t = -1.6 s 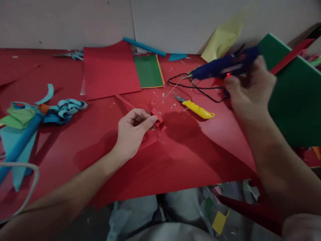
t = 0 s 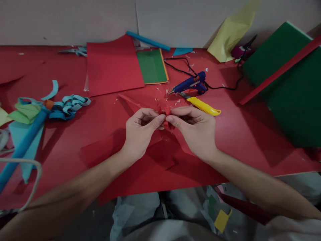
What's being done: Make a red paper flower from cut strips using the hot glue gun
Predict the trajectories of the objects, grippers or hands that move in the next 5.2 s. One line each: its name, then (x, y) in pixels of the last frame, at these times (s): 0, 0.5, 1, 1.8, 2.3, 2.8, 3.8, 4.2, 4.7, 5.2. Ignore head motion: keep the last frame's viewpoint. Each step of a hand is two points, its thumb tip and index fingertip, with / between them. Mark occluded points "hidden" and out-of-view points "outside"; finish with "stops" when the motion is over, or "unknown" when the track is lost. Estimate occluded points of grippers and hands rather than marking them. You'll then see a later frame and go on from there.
red paper flower with stem: (165, 116) (164, 113) (160, 112) (160, 112) (160, 112) (160, 112) (166, 115) (167, 116) (170, 118) (172, 119)
left hand: (168, 116)/(156, 118) (168, 114)/(155, 116) (159, 109)/(149, 112) (160, 110)/(150, 112) (161, 109)/(150, 112) (161, 110)/(150, 112) (167, 114)/(155, 111) (170, 116)/(162, 109) (168, 119)/(167, 110) (170, 122)/(173, 115)
right hand: (164, 117)/(169, 114) (167, 112)/(182, 123) (189, 108)/(194, 114) (199, 106)/(210, 123) (209, 97)/(214, 117) (201, 110)/(199, 107) (174, 116)/(171, 117) (178, 119)/(167, 120) (180, 118)/(170, 117) (179, 118)/(175, 123)

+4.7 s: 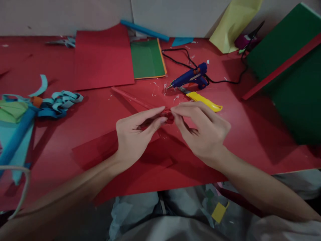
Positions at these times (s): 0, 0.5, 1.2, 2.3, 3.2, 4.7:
left hand: (165, 117)/(163, 107) (167, 120)/(170, 112) (165, 112)/(167, 115) (154, 102)/(147, 104) (164, 124)/(160, 122) (134, 97)/(140, 109)
right hand: (178, 115)/(166, 115) (177, 115)/(172, 121) (177, 116)/(179, 123) (172, 116)/(175, 120) (168, 121)/(170, 123) (179, 113)/(182, 117)

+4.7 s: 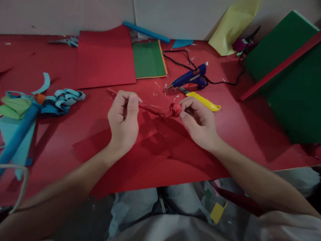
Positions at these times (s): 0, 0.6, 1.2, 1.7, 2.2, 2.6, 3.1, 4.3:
red paper flower with stem: (173, 110) (185, 115) (171, 126) (172, 118) (167, 121) (167, 117) (169, 119) (165, 113)
left hand: (137, 94)/(142, 107) (110, 73)/(107, 83) (132, 60)/(132, 34) (177, 122)/(170, 112) (170, 122)/(165, 118) (171, 122)/(161, 118) (169, 120)/(166, 125) (155, 104)/(153, 119)
right hand: (179, 112)/(182, 115) (193, 113)/(190, 118) (179, 127)/(182, 129) (179, 115)/(180, 119) (170, 125)/(172, 126) (169, 122)/(174, 118) (172, 122)/(171, 121) (167, 124)/(164, 109)

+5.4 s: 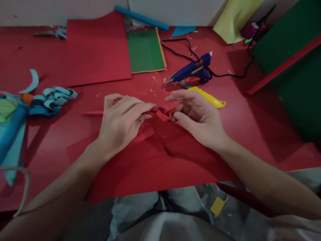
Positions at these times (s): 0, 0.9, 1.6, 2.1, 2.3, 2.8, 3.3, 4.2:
red paper flower with stem: (165, 112) (164, 114) (162, 113) (166, 115) (163, 110) (161, 107) (164, 109) (167, 105)
left hand: (152, 112)/(155, 106) (160, 120)/(161, 112) (163, 118)/(162, 105) (167, 123)/(167, 107) (165, 116)/(164, 104) (164, 110)/(164, 103) (163, 112)/(163, 103) (168, 111)/(168, 102)
right hand: (173, 114)/(170, 96) (169, 118)/(170, 107) (165, 119)/(167, 97) (169, 124)/(170, 103) (168, 117)/(167, 96) (167, 107)/(166, 96) (169, 103)/(167, 94) (169, 107)/(169, 93)

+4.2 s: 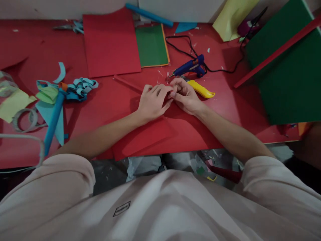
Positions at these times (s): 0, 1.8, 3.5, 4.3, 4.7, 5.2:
red paper flower with stem: (170, 94) (166, 87) stops
yellow utility knife: (199, 88) (199, 88) (275, 53) (171, 113) (167, 118) (169, 117)
red paper sheet: (138, 127) (137, 127) (142, 100) (143, 122) stops
left hand: (170, 99)/(171, 91) (149, 126)/(149, 101) (132, 135)/(142, 129) (140, 128)/(140, 109) stops
right hand: (171, 94)/(172, 85) (163, 122)/(156, 122) (276, 52)/(258, 62) (173, 113)/(165, 112) (169, 119)/(160, 119) (172, 120)/(164, 120)

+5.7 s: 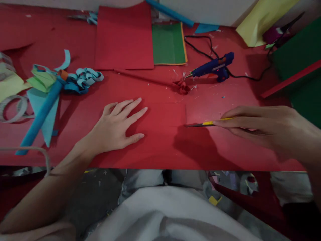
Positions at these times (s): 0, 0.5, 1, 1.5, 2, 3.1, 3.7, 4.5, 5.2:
yellow utility knife: (223, 122) (239, 115) (235, 118) (220, 123) (174, 125) (201, 125) (202, 105) (209, 112) (209, 112)
red paper sheet: (148, 126) (150, 130) (148, 144) (141, 129) (142, 129) (142, 129) (142, 123) (145, 133) (154, 131)
left hand: (143, 133)/(148, 109) (126, 124)/(128, 121) (135, 144)/(153, 141) (141, 134)/(144, 115) (141, 131)/(146, 112) (140, 131)/(148, 112) (141, 134)/(144, 105) (123, 126)/(112, 113) (134, 128)/(125, 117)
right hand: (231, 128)/(215, 127) (237, 118)/(229, 114) (234, 120)/(228, 118) (220, 128)/(215, 121) (180, 127)/(168, 124) (209, 130)/(200, 125) (210, 121)/(201, 110) (170, 140)/(173, 134) (189, 125)/(188, 117)

